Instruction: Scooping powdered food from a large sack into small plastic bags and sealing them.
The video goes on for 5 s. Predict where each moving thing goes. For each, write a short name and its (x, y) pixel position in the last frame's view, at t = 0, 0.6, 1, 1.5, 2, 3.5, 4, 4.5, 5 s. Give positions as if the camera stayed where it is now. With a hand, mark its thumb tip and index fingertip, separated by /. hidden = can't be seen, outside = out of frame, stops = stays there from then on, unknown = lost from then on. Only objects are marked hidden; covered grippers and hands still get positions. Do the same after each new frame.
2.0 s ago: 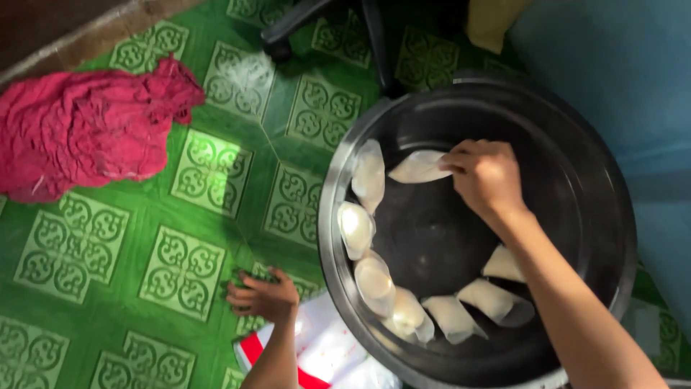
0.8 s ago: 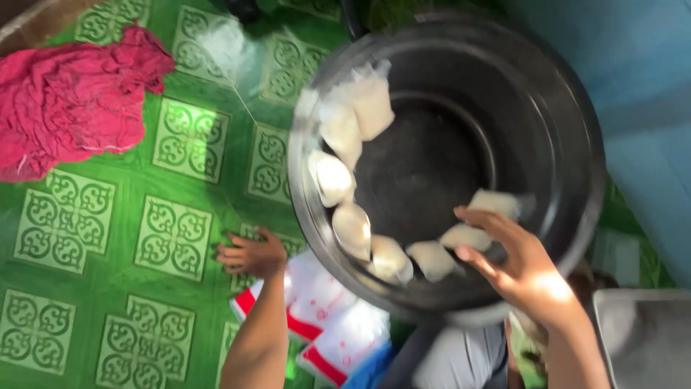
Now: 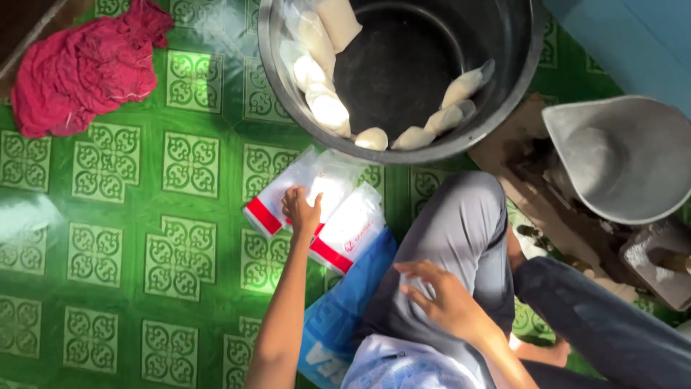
red and white pack of plastic bags: (325, 191) (451, 280) outside outside outside outside outside (602, 318) (355, 247)
left hand: (321, 196)/(307, 192) (404, 270)/(389, 254) outside outside outside (595, 321)/(606, 309) (605, 323)/(613, 307) (540, 307)/(547, 292) (340, 248)/(335, 242)
right hand: (405, 291)/(398, 268) (524, 379)/(522, 347) outside outside outside outside outside outside outside

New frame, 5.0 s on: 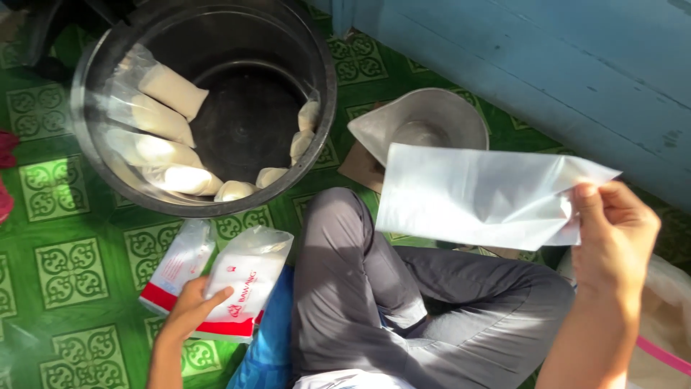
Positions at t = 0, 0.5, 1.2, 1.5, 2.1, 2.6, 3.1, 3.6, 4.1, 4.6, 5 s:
red and white pack of plastic bags: (242, 286) (257, 276) stops
clear plastic bag: (486, 198) (450, 230) (400, 249) (430, 260) (429, 261) (422, 266) (446, 245) (349, 229) (328, 251) (344, 240) (344, 240)
clear plastic bag: (486, 198) (449, 230) (403, 250) (437, 262) (435, 261) (433, 269) (480, 261) (525, 272) (531, 281) (488, 272) (442, 267)
left hand: (228, 294)/(226, 290) (248, 273)/(239, 260) (460, 307)/(451, 281) (471, 300)/(459, 276) (455, 302)/(448, 285) (451, 297)/(452, 287) (412, 258)/(413, 247) (314, 231)/(312, 217) (285, 248)/(284, 236) (297, 256)/(274, 234) (442, 301)/(446, 278)
right hand: (585, 187)/(582, 191) (495, 231)/(494, 226) (463, 276)/(452, 269) (461, 295)/(462, 273) (453, 292)/(455, 271) (451, 288)/(453, 273) (524, 271)/(526, 261) (595, 289)/(594, 281) (576, 292)/(576, 287) (517, 280)/(518, 269) (467, 276)/(467, 265)

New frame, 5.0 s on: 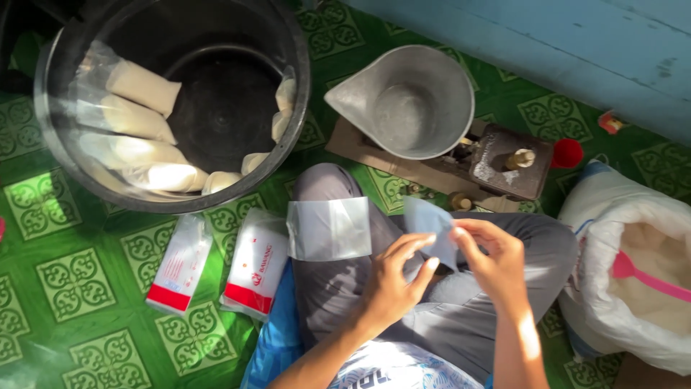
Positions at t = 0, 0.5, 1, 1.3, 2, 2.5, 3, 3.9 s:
clear plastic bag: (431, 229) (452, 215) (473, 206) (509, 192) (594, 211) (594, 221) (584, 225) (601, 232)
pink plastic spoon: (647, 278) (647, 278) (647, 278) (647, 278) (647, 278) (600, 274) (615, 264) (632, 288)
left hand: (432, 263)/(433, 239) (464, 233)/(472, 224) (489, 225)/(494, 204) (518, 200)/(526, 197) (568, 216)/(593, 206) (589, 245)/(619, 238) (593, 253)/(616, 238) (632, 263)/(646, 243)
right hand: (456, 235)/(456, 224) (477, 234)/(476, 215) (488, 218)/(496, 203) (522, 203)/(527, 191) (620, 238)/(620, 224) (607, 298)/(607, 297) (613, 301)/(617, 278) (641, 315)/(634, 307)

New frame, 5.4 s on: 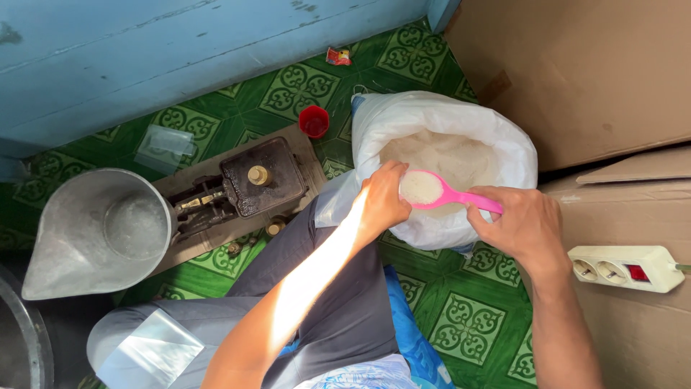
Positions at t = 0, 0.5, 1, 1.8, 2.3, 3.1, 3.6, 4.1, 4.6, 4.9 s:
clear plastic bag: (345, 199) (341, 200) (363, 201) (375, 199) (375, 191) (394, 192) (393, 190) (390, 190) (400, 193) (390, 196)
pink plastic spoon: (448, 196) (419, 194) (421, 199) (428, 187) (408, 162) (442, 187) (466, 190) (454, 199) (429, 199) (412, 203)
left hand: (400, 199)/(405, 166) (397, 202)/(399, 163) (389, 204)/(389, 167) (378, 207)/(377, 177) (371, 206)/(374, 173) (390, 199)/(393, 166) (392, 199)/(394, 165) (396, 203)/(400, 169) (405, 206)/(408, 169) (400, 207)/(402, 168)
right hand: (476, 207)/(479, 191) (433, 205)/(437, 192) (440, 213)/(444, 203) (437, 207)/(440, 199) (412, 178)/(415, 169) (464, 204)/(457, 200) (480, 213)/(484, 199) (482, 210)/(486, 194) (447, 209)/(449, 201) (433, 216)/(435, 213)

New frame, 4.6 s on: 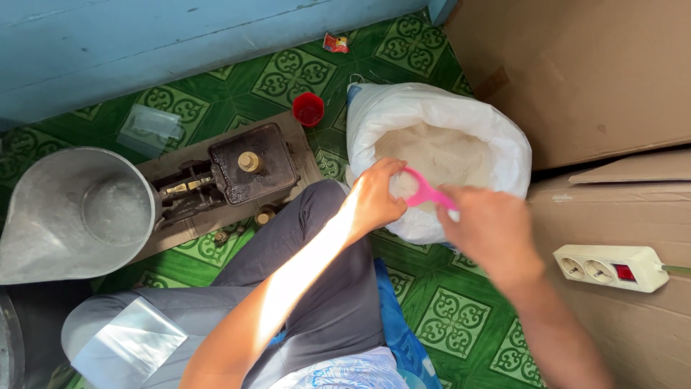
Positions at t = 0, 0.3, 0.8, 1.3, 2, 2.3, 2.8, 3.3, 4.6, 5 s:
clear plastic bag: (395, 186) (385, 188) (381, 186) (370, 188) (363, 191) stops
pink plastic spoon: (425, 192) (409, 195) (462, 194) (422, 136) (404, 133) (421, 168) (432, 127) (412, 134) (459, 202) (452, 197)
left hand: (399, 200)/(404, 162) (395, 200)/(399, 161) (387, 197)/(390, 158) (369, 207)/(373, 168) (364, 214)/(367, 175) (363, 213)/(368, 175) (362, 216)/(368, 174) (361, 216)/(366, 175) (359, 211)/(365, 171) (360, 210)/(366, 169)
right hand: (442, 204)/(445, 196) (429, 210)/(431, 207) (489, 213)/(488, 200) (439, 161)/(431, 151) (427, 147)/(411, 140) (455, 182)/(438, 177) (450, 148)/(438, 138) (443, 152)/(426, 146) (469, 222)/(473, 213) (464, 217)/(468, 208)

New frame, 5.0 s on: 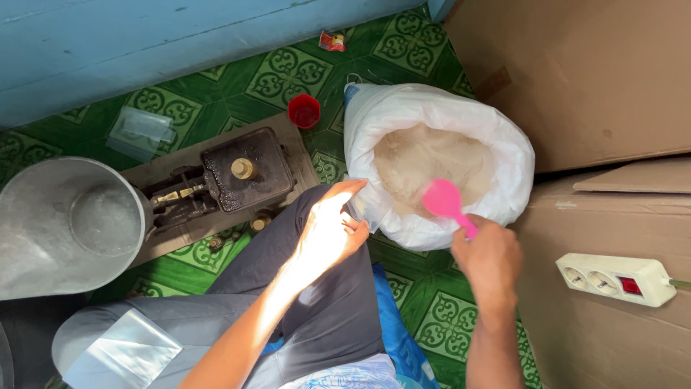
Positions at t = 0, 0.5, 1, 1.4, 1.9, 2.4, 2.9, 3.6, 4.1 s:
clear plastic bag: (362, 205) (363, 206) (362, 206) (364, 206) (367, 205) (374, 201) (375, 199) (385, 200) (375, 201)
pink plastic spoon: (452, 211) (445, 215) (442, 211) (425, 200) (449, 206) (429, 201) (439, 201) (473, 202) (437, 208)
left hand: (360, 228)/(366, 186) (361, 227)/(367, 185) (361, 227)/(367, 185) (365, 228)/(370, 186) (367, 227)/(371, 185) (371, 224)/(374, 182) (370, 222)/(374, 181) (377, 211)/(383, 174) (385, 211)/(385, 175)
right hand: (464, 232)/(469, 223) (454, 230)/(458, 223) (452, 225)/(455, 222) (436, 216)/(438, 205) (468, 228)/(467, 218) (453, 225)/(448, 218) (453, 225)/(455, 212) (504, 222)/(505, 206) (469, 219)/(470, 205)

